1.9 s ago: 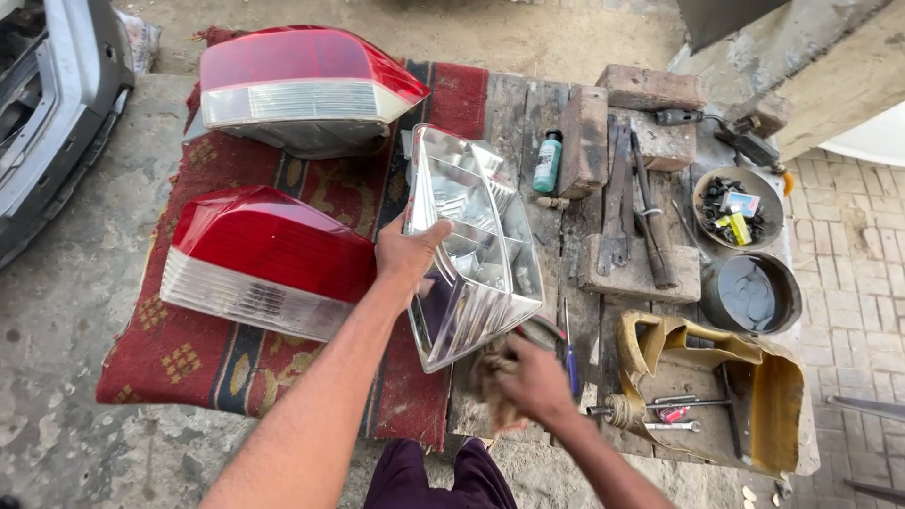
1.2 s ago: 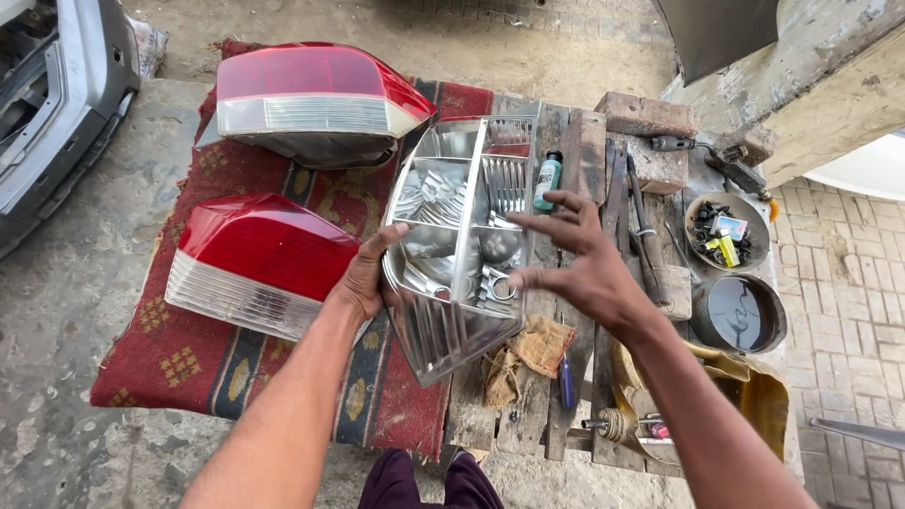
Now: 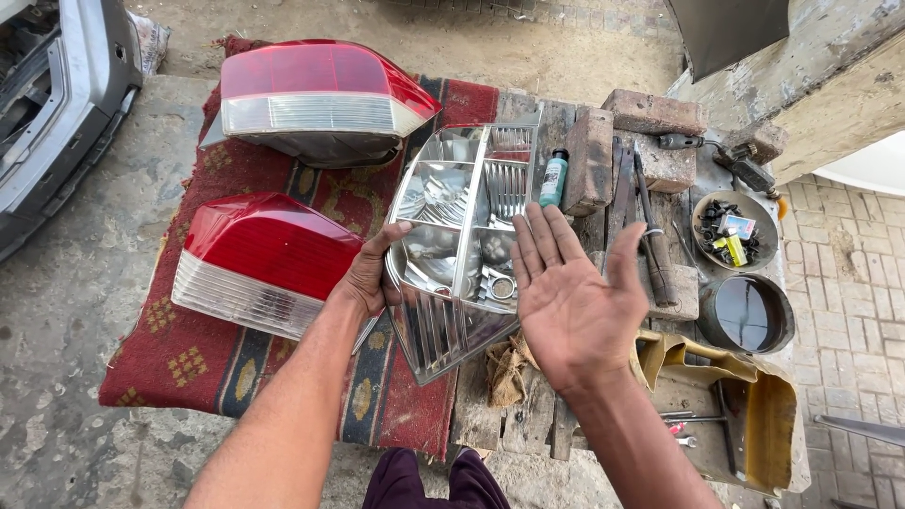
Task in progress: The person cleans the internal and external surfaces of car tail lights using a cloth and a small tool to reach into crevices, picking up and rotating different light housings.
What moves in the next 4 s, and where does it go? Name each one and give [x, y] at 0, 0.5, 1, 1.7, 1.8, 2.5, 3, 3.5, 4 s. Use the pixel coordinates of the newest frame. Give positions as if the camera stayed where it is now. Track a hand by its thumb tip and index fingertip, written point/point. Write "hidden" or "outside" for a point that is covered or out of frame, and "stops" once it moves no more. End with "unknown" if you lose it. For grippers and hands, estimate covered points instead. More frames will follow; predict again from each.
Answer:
chrome tail light reflector housing: [461, 246] [461, 244] [459, 244] [461, 246] [458, 245] [469, 251] [465, 245] [451, 219] [470, 215]
ragged brown cloth: [512, 369] [512, 369] [512, 369] [512, 369] [512, 369] [512, 369] [512, 369] [523, 346] [484, 272]
left hand: [410, 226]/[424, 230] [409, 229]/[420, 222] [406, 229]/[420, 222] [406, 232]/[420, 227] [405, 228]/[420, 224] [409, 236]/[424, 230] [415, 229]/[428, 225] [449, 217]/[411, 174] [456, 246]/[431, 193]
right hand: [642, 228]/[551, 207] [561, 266]/[537, 255] [547, 275]/[510, 256] [560, 264]/[539, 205] [551, 271]/[533, 210] [512, 339]/[565, 168] [571, 216]/[609, 187] [548, 339]/[541, 331] [465, 283]/[474, 266]

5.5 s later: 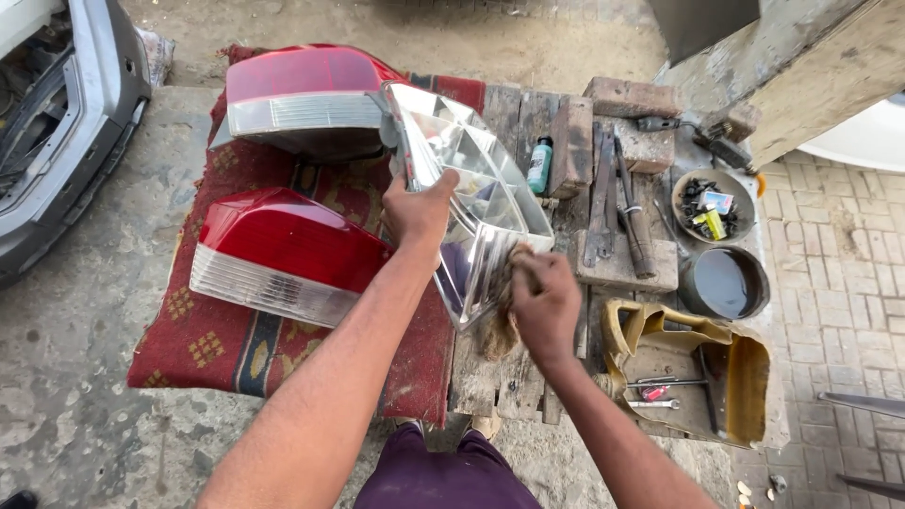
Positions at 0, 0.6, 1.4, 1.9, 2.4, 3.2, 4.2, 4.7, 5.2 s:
chrome tail light reflector housing: [470, 198] [476, 190] [475, 159] [469, 171] [473, 178] [467, 183] [449, 162] [458, 167] [444, 173]
ragged brown cloth: [506, 304] [528, 276] [504, 289] [511, 285] [519, 270] [525, 254] [508, 288] [528, 290] [501, 293]
left hand: [460, 179]/[428, 174] [459, 163]/[427, 166] [466, 151]/[439, 149] [453, 147]/[422, 143] [453, 154]/[419, 153] [429, 156]/[396, 165] [430, 138]/[390, 139] [429, 135]/[389, 145] [422, 145]/[384, 149]
right hand: [518, 268]/[514, 262] [531, 246]/[535, 237] [509, 269]/[514, 261] [528, 261]/[527, 247] [532, 237]/[531, 229] [517, 267]/[534, 248] [489, 324]/[485, 307] [543, 275]/[550, 264] [510, 323]/[502, 326]

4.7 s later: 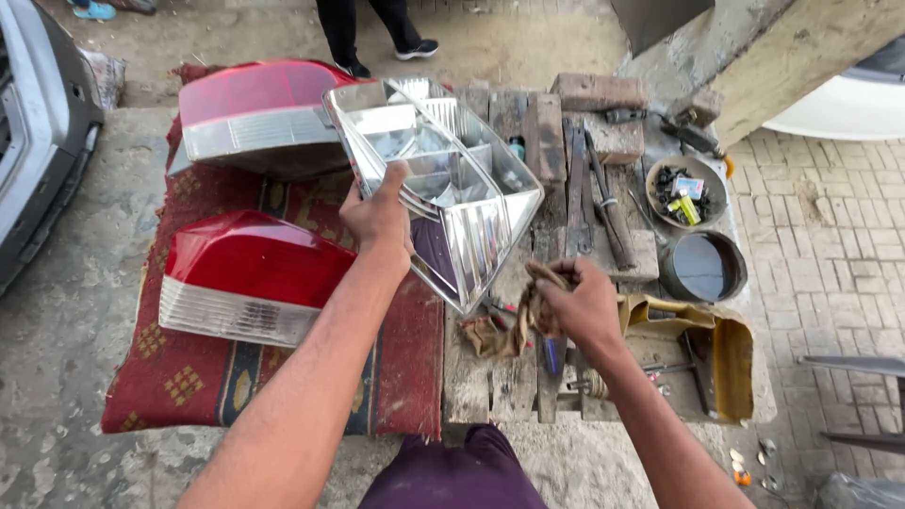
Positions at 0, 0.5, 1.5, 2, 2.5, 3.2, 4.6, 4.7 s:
chrome tail light reflector housing: [441, 187] [427, 193] [451, 203] [451, 208] [457, 195] [451, 207] [444, 185] [445, 186]
ragged brown cloth: [526, 308] [499, 311] [477, 242] [463, 258] [449, 298] [483, 308] [482, 309] [481, 297]
left hand: [409, 159]/[369, 171] [402, 167]/[363, 173] [438, 181]/[395, 184] [435, 183]/[392, 190] [431, 174]/[396, 182] [431, 181]/[391, 187] [436, 173]/[388, 166] [431, 178]/[401, 175]
right hand: [537, 287]/[543, 274] [508, 337]/[501, 341] [481, 261]/[483, 245] [465, 273]/[459, 265] [450, 311]/[432, 310] [476, 311]/[477, 307] [466, 298]/[479, 302] [483, 277]/[490, 283]

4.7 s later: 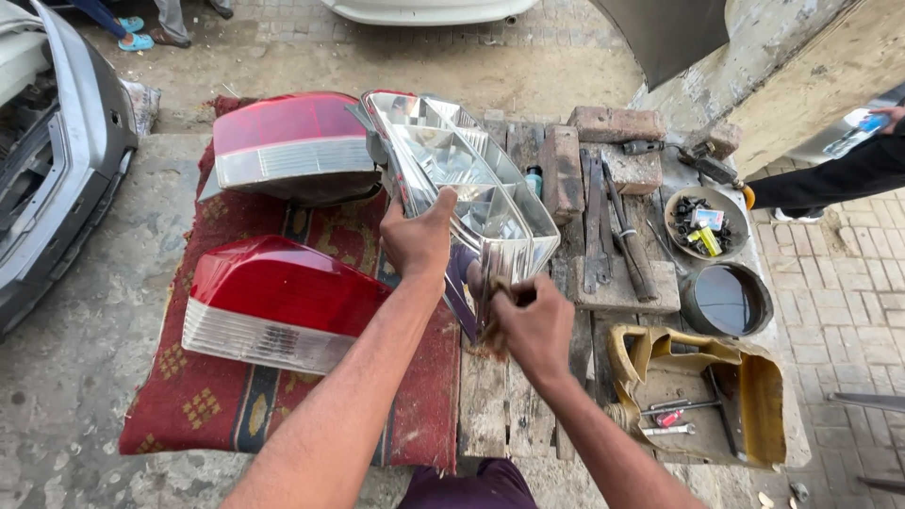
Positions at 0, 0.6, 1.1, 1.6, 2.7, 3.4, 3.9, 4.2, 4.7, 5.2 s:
chrome tail light reflector housing: [464, 205] [464, 210] [465, 206] [463, 200] [462, 189] [461, 188] [458, 182] [460, 179] [463, 166] [453, 211]
ragged brown cloth: [496, 314] [495, 306] [499, 331] [505, 350] [500, 303] [502, 305] [494, 319] [493, 318] [492, 321] [536, 293]
left hand: [451, 197]/[421, 194] [456, 195]/[426, 194] [452, 190]/[418, 191] [432, 174]/[394, 184] [449, 180]/[411, 183] [460, 185]/[433, 188] [451, 179]/[427, 180] [457, 182]/[421, 172] [469, 173]/[442, 173] [433, 186]/[406, 186]
right hand: [498, 294]/[505, 300] [503, 296]/[505, 294] [490, 326]/[493, 324] [511, 344]/[512, 346] [515, 271]/[520, 274] [514, 277]/[518, 283] [500, 297]/[507, 300] [501, 292]/[508, 295] [509, 282]/[518, 288] [558, 265]/[568, 259]

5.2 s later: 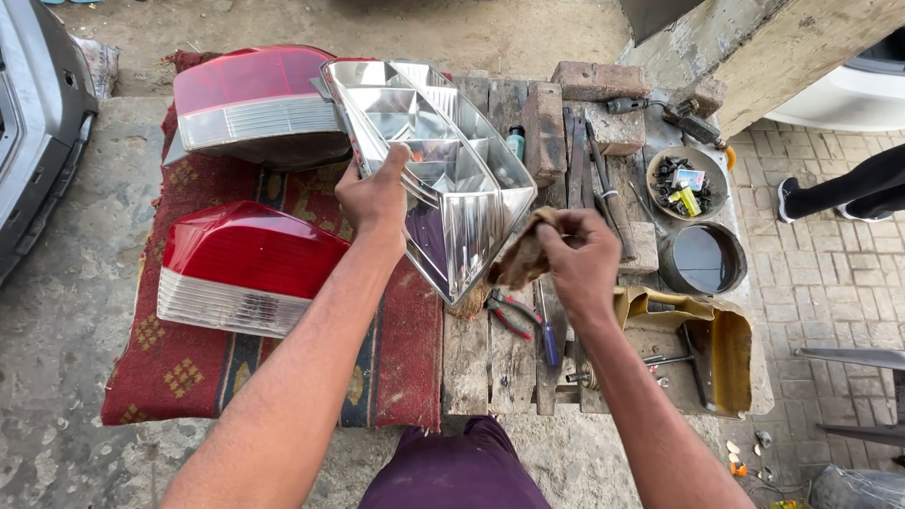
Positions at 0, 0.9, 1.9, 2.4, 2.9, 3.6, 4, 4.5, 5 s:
chrome tail light reflector housing: [436, 173] [432, 166] [486, 173] [544, 171] [627, 113] [547, 161] [436, 203] [466, 231] [474, 220]
ragged brown cloth: [520, 254] [518, 283] [513, 325] [513, 325] [513, 325] [513, 325] [483, 315] [519, 297] [468, 300]
left hand: [413, 146]/[385, 147] [395, 137]/[371, 143] [432, 196]/[417, 174] [472, 156]/[432, 86] [419, 131]/[396, 130] [460, 157]/[430, 137] [369, 208]/[347, 196] [414, 244]/[396, 206] [434, 246]/[386, 182]
right hand: [544, 228]/[554, 222] [538, 258]/[541, 242] [591, 201]/[555, 196] [580, 226]/[573, 195] [554, 223]/[675, 176] [585, 228]/[573, 221] [480, 327]/[506, 294] [516, 301]/[533, 284] [439, 355]/[431, 301]

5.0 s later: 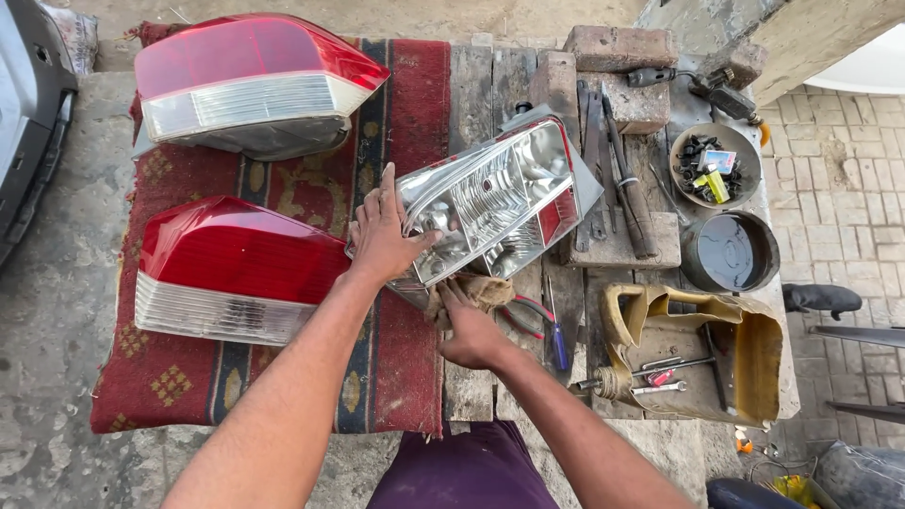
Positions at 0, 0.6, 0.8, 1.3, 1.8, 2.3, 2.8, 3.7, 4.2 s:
chrome tail light reflector housing: [484, 205] [491, 209] [492, 208] [484, 199] [491, 201] [498, 177] [501, 166] [482, 145] [472, 145]
ragged brown cloth: [478, 294] [481, 291] [479, 289] [474, 279] [464, 279] [491, 258] [491, 262] [480, 250] [475, 239]
left hand: [440, 234]/[386, 164] [422, 227]/[393, 168] [421, 229]/[394, 165] [437, 248]/[397, 254] [424, 222]/[362, 204] [447, 201]/[365, 174] [437, 189]/[360, 168] [426, 180]/[338, 165] [401, 181]/[328, 156]
right hand: [447, 348]/[438, 290] [430, 345]/[432, 297] [462, 335]/[443, 292] [458, 321]/[445, 276] [426, 333]/[421, 258] [457, 308]/[453, 238] [421, 287]/[430, 258] [417, 286]/[416, 261] [495, 253]/[494, 231]

